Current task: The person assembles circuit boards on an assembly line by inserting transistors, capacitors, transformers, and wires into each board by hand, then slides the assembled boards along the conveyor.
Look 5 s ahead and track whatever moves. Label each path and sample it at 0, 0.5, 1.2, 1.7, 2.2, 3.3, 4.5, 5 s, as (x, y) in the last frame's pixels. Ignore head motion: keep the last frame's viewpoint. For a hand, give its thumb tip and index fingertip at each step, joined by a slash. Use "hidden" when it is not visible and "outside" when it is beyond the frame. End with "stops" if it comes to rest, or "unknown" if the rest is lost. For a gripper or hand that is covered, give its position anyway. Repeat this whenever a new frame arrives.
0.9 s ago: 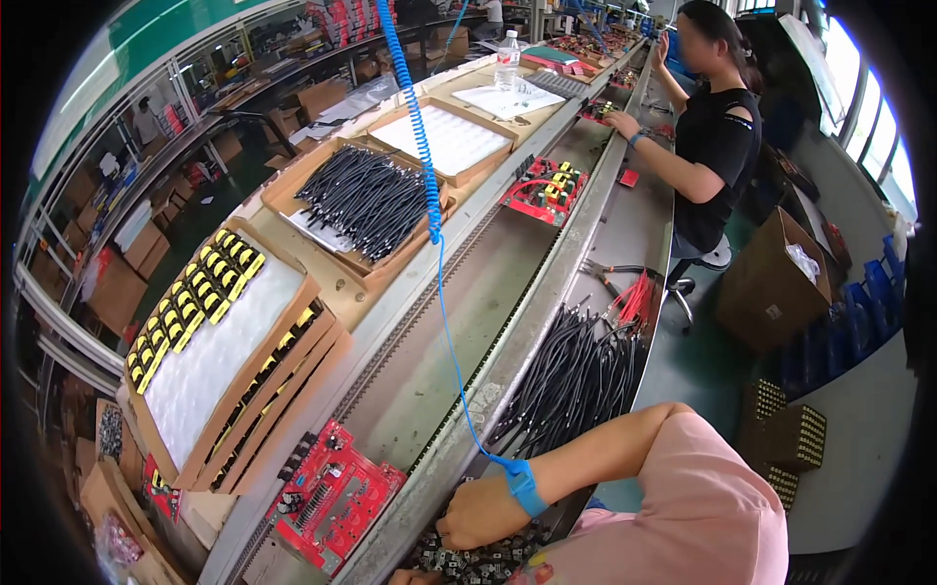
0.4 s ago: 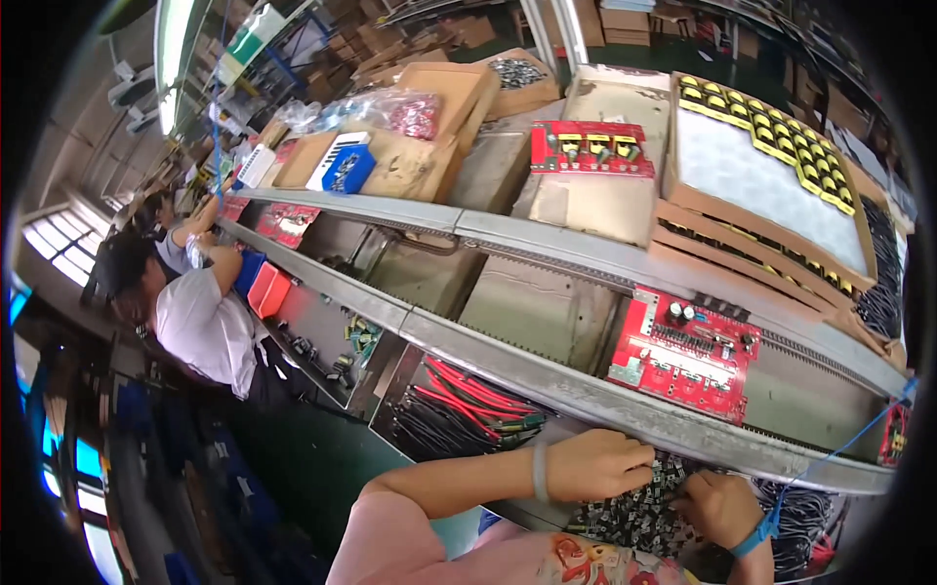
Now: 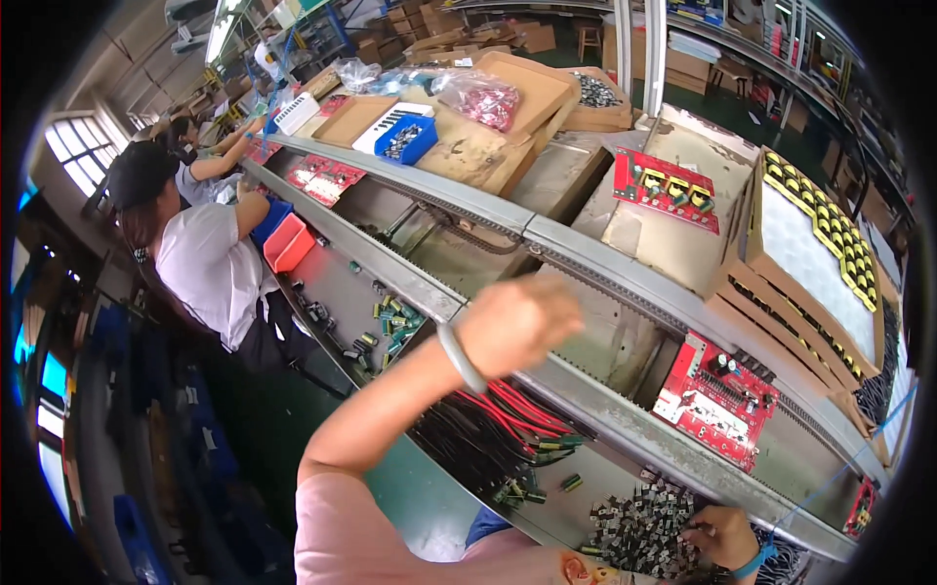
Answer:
left hand: (568, 326)/(561, 317) (391, 169)/(388, 166) (385, 150)/(394, 144) (388, 138)/(388, 134) (387, 136)/(385, 131) (598, 325)/(617, 316) (599, 503)/(632, 496) (606, 511)/(631, 503)

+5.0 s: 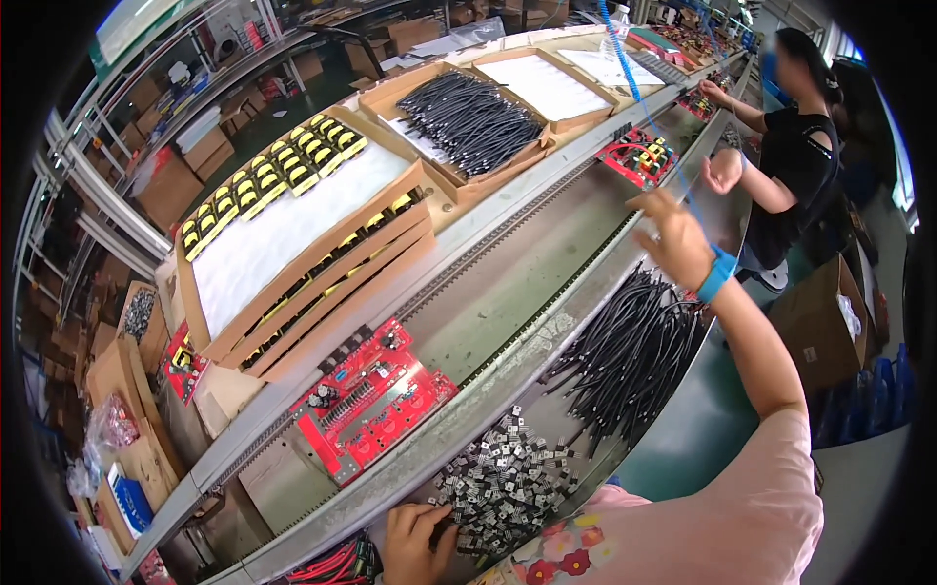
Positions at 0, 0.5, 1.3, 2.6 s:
small metal terminal: hidden hidden (424, 524) (456, 518)
small metal terminal: hidden hidden (446, 468) (428, 404)
left hand: (455, 529)/(450, 511) (449, 525)/(452, 513) (428, 537)/(425, 515) (443, 535)/(448, 517)
right hand: (639, 234)/(633, 205) (501, 500)/(484, 495) (470, 473)/(445, 464) (461, 408)/(430, 401)

